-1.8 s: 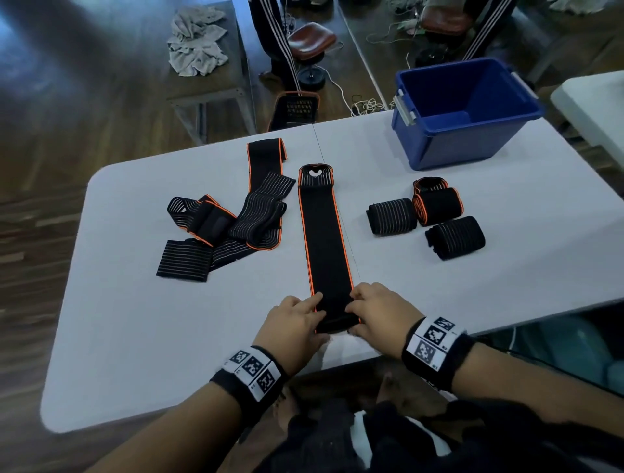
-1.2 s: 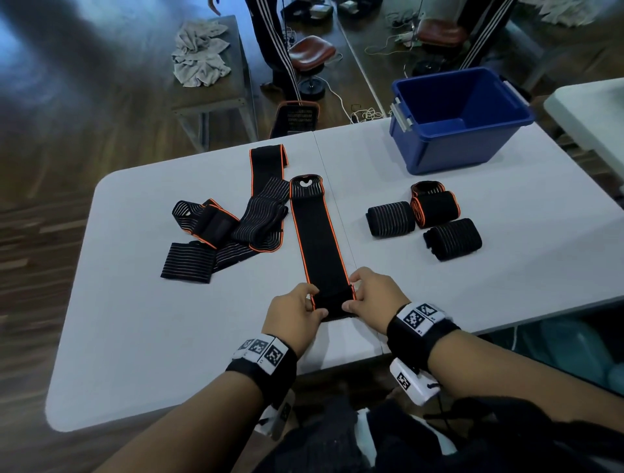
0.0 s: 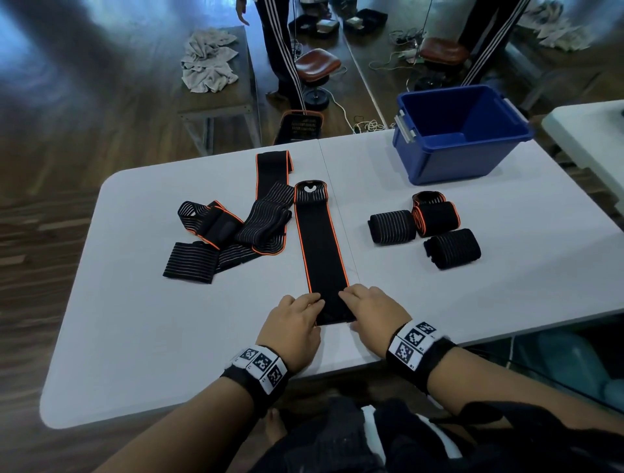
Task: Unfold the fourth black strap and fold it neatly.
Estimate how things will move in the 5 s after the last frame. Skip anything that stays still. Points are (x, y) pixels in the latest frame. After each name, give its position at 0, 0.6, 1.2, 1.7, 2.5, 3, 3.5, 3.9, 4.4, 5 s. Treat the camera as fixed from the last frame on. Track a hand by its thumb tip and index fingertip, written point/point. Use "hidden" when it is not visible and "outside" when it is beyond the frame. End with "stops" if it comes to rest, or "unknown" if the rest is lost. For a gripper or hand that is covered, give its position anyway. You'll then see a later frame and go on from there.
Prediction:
black strap with orange edges: (322, 254) (331, 258) (321, 263) (321, 256) (322, 269) (322, 261) (317, 268) (330, 272) (410, 269) (422, 255)
left hand: (316, 328)/(322, 303) (316, 303)/(306, 301) (314, 300)/(315, 289) (311, 294)/(312, 292) (300, 300)/(308, 280) (309, 283)/(307, 282) (301, 269)/(296, 290) (311, 278)/(313, 267) (395, 275)/(389, 264) (323, 264)/(318, 252)
right hand: (353, 318)/(338, 289) (351, 305)/(356, 316) (353, 308)/(341, 283) (343, 292)/(341, 296) (336, 301)/(340, 278) (345, 280)/(343, 286) (338, 266)/(348, 287) (348, 273)/(351, 273) (434, 278)/(435, 274) (370, 246)/(371, 248)

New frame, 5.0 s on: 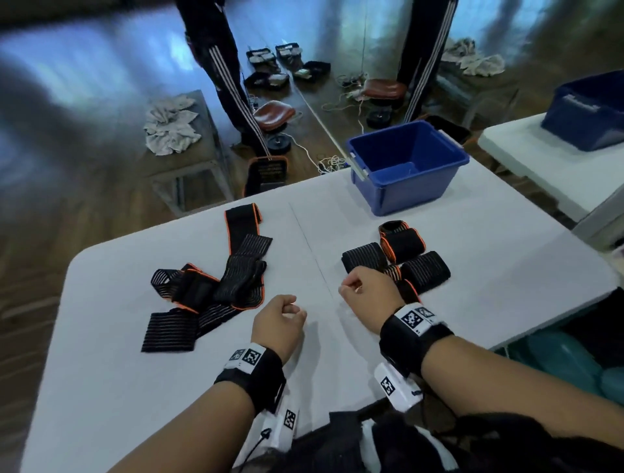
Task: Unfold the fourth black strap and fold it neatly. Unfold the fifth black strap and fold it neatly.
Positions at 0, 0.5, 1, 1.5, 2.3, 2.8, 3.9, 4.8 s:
black strap with grey stripes: (183, 327) (184, 326) (168, 328) (152, 365) (160, 373) (169, 365) (174, 318) (187, 257)
black strap with grey stripes: (243, 273) (243, 273) (243, 273) (243, 273) (243, 273) (245, 274) (196, 265) (192, 169)
left hand: (302, 311)/(296, 300) (180, 340)/(156, 333) (130, 343)/(123, 346) (88, 374)/(105, 385) (89, 370)/(80, 358) (110, 360)/(114, 353) (121, 244)/(145, 244) (79, 26)/outside
right hand: (343, 286)/(344, 287) (251, 306)/(252, 310) (210, 321)/(209, 314) (138, 343)/(148, 342) (235, 279)/(241, 284) (241, 251)/(264, 247) (209, 261)/(167, 247) (163, 116)/(150, 77)

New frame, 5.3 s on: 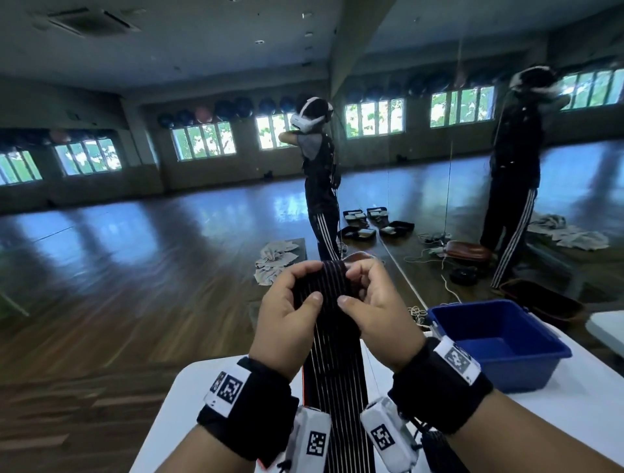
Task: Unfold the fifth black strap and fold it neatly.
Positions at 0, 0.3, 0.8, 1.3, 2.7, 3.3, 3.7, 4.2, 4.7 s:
black strap with grey stripes: (334, 361) (334, 339) (356, 431) outside outside outside outside outside outside
black strap with grey stripes: (337, 361) (334, 339) (350, 425) outside outside outside outside outside outside
left hand: (317, 298)/(321, 266) (320, 301)/(319, 265) (336, 332)/(341, 315) (357, 381)/(361, 369) outside outside outside outside outside
right hand: (341, 301)/(344, 279) (340, 385)/(332, 369) outside outside outside outside outside outside outside

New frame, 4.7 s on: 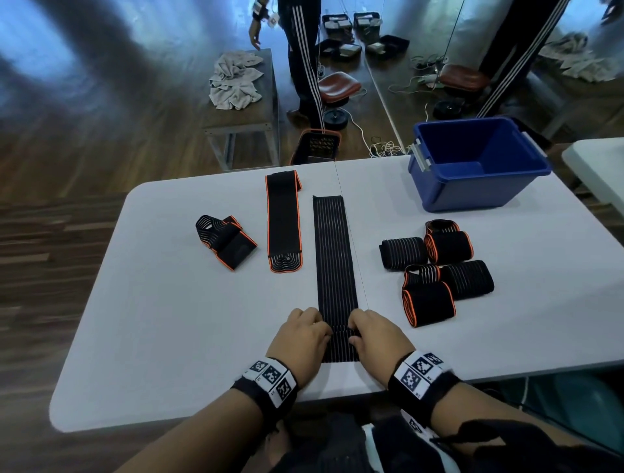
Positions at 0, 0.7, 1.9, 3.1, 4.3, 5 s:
black strap with grey stripes: (335, 278) (337, 277) (342, 291) (344, 298) (342, 307) (344, 300)
black strap with grey stripes: (335, 278) (337, 277) (342, 291) (344, 298) (342, 307) (344, 300)
left hand: (329, 333)/(332, 332) (315, 366)/(326, 340) (326, 331)/(330, 326) (334, 333)/(323, 341) (335, 328)/(321, 320) (331, 311)/(322, 331)
right hand: (351, 333)/(350, 326) (348, 347)/(343, 320) (356, 340)/(361, 324) (364, 334)/(371, 321) (364, 330)/(367, 316) (356, 309)/(371, 327)

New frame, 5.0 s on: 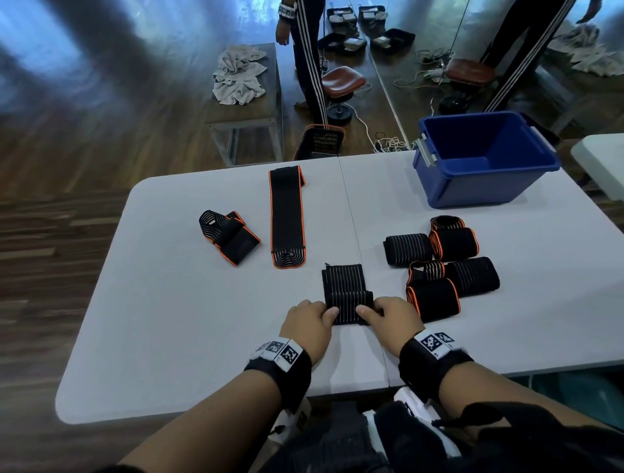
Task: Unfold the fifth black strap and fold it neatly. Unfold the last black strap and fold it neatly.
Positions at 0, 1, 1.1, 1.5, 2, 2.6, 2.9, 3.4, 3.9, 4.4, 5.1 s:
black strap with orange edges: (433, 295) (433, 295) (433, 295) (433, 295) (433, 295) (443, 296) (430, 290) (432, 290) (419, 283) stops
black strap with grey stripes: (347, 295) (335, 304) (335, 306) (316, 307) (352, 308) (540, 264) (516, 242) (502, 235) (505, 234) stops
black strap with grey stripes: (347, 295) (335, 304) (335, 306) (316, 307) (352, 308) (540, 264) (516, 242) (502, 235) (505, 234) stops
left hand: (334, 307)/(325, 327) (332, 316)/(321, 309) (329, 319)/(317, 311) (313, 330)/(306, 295) (341, 322)/(346, 297) (445, 314)/(447, 279) (424, 302)/(431, 270) (422, 298)/(424, 273) (297, 278)/(292, 265) (209, 242)/(209, 230) (228, 205)/(222, 214)
right hand: (359, 305)/(374, 323) (345, 300)/(364, 292) (340, 303)/(362, 294) (321, 325)/(320, 307) (355, 323)/(363, 295) (555, 266)/(553, 261) (526, 244)/(524, 243) (516, 223)/(528, 232) (433, 192)/(443, 194) (304, 246)/(304, 249) (301, 239)/(294, 227)

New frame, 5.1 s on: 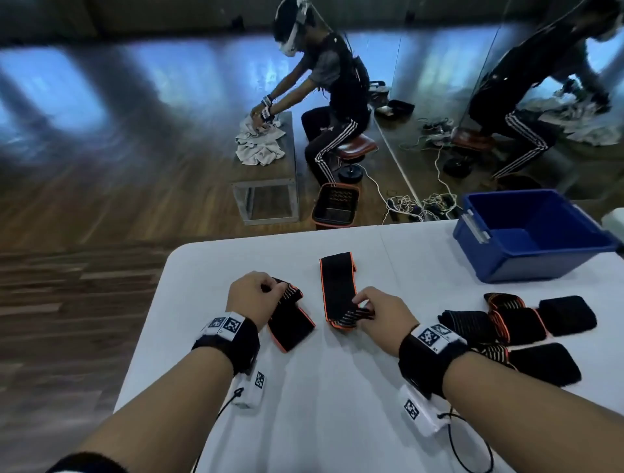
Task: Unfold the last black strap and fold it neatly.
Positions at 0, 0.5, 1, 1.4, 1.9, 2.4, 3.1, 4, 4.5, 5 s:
black strap with orange edges: (289, 318) (313, 283) (373, 258) (383, 260) (431, 264) (421, 268) (457, 275) (367, 323) (390, 381) (391, 378)
black strap with orange edges: (339, 291) (361, 255) (401, 258) (402, 261) (415, 264) (404, 263) (428, 275) (360, 322) (387, 382) (385, 378)
left hand: (283, 282)/(277, 292) (311, 226)/(314, 227) (337, 159)/(351, 160) (393, 148)/(416, 148) (465, 137)/(454, 149) (418, 168)/(433, 152) (472, 238)/(474, 205) (345, 272)/(353, 235) (368, 322)/(370, 305) (359, 350)/(374, 338)
right hand: (363, 322)/(355, 309) (389, 212)/(400, 224) (429, 191)/(428, 176) (464, 176)/(447, 167) (466, 158)/(484, 159) (462, 182)/(488, 149) (495, 181)/(506, 173) (399, 400)/(383, 373) (423, 443)/(417, 421) outside/(419, 436)

